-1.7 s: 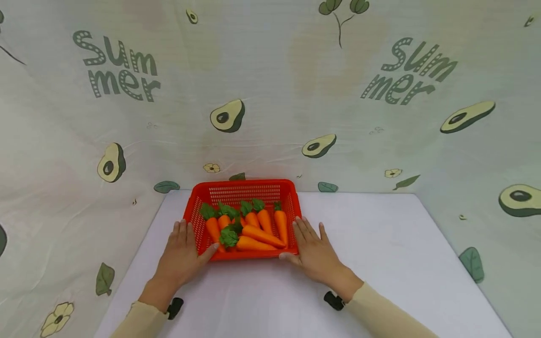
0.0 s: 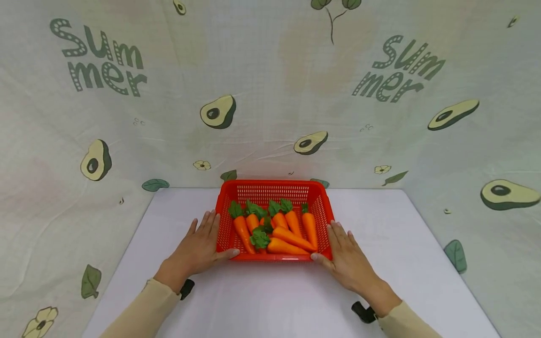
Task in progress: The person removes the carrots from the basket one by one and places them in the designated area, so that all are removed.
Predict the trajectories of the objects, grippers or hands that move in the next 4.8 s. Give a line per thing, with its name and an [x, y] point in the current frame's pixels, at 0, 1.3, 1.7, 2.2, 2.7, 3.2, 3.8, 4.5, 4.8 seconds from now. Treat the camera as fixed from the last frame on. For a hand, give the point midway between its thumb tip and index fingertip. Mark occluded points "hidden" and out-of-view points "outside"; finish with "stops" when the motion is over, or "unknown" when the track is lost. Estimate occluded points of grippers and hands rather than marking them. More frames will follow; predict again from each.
orange toy carrot: [291, 238] [291, 238] [291, 238] [289, 236] [287, 232] [291, 217] [302, 209] [354, 200] [357, 206]
right hand: [324, 244] [282, 228] [282, 230] [281, 236] [281, 231] [284, 211] [299, 200] [356, 190] [358, 197]

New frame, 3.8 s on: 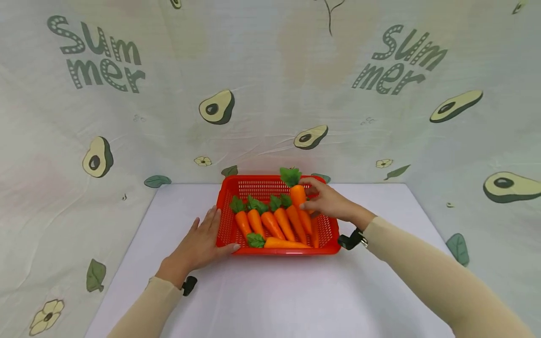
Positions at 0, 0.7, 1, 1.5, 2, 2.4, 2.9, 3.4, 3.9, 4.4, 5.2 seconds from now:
orange toy carrot: [301, 204] [355, 195] [358, 201] [351, 205] [346, 209] stops
right hand: [300, 195] [357, 184] [359, 192] [350, 200] [345, 203] [344, 205] [344, 204] [345, 203] [346, 193] [301, 200] [269, 242]

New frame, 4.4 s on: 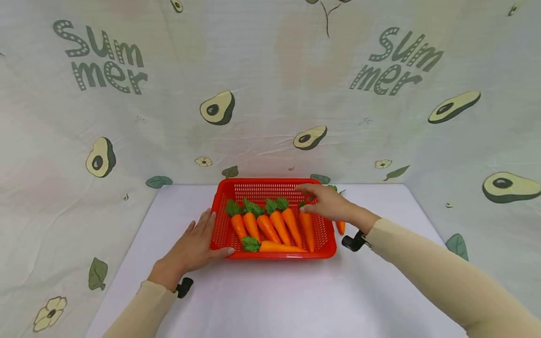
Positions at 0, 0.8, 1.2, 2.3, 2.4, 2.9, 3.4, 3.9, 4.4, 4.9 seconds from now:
orange toy carrot: [277, 247] [277, 247] [274, 247] [276, 242] [276, 238] [289, 214] [321, 200] [352, 196] [362, 204] [356, 210]
right hand: [299, 201] [267, 243] [267, 249] [270, 241] [268, 236] [284, 206] [320, 189] [352, 185] [363, 196] [358, 204]

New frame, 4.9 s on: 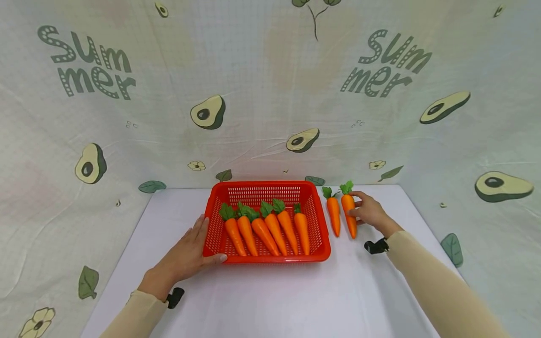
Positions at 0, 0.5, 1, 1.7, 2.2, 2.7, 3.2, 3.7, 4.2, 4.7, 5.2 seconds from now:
orange toy carrot: [264, 234] [264, 234] [264, 234] [264, 234] [264, 234] [264, 234] [264, 234] [264, 234] [261, 235] [259, 234] [266, 221]
right hand: [352, 205] [352, 208] [351, 208] [353, 206] [354, 202] [322, 185] [264, 214] [257, 225] [255, 228] [254, 230] [260, 214]

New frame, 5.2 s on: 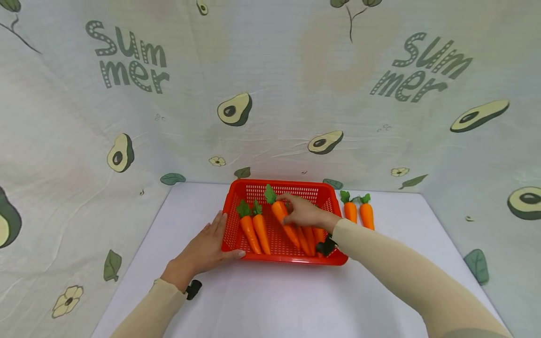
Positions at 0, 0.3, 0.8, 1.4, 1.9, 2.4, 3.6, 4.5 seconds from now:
orange toy carrot: [284, 221] [290, 213] [308, 212] [334, 210] [363, 207] [386, 210] [384, 223] [383, 223]
right hand: [278, 213] [285, 204] [304, 203] [332, 199] [363, 197] [387, 201] [389, 218] [388, 218]

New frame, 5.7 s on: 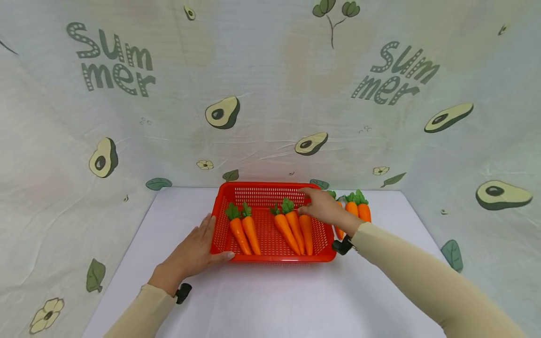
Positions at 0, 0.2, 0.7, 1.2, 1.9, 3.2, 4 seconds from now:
orange toy carrot: [286, 231] [286, 231] [286, 231] [278, 233] [275, 232] [309, 206] [346, 203]
right hand: [300, 202] [285, 213] [280, 220] [275, 225] [267, 225] [308, 196] [347, 192]

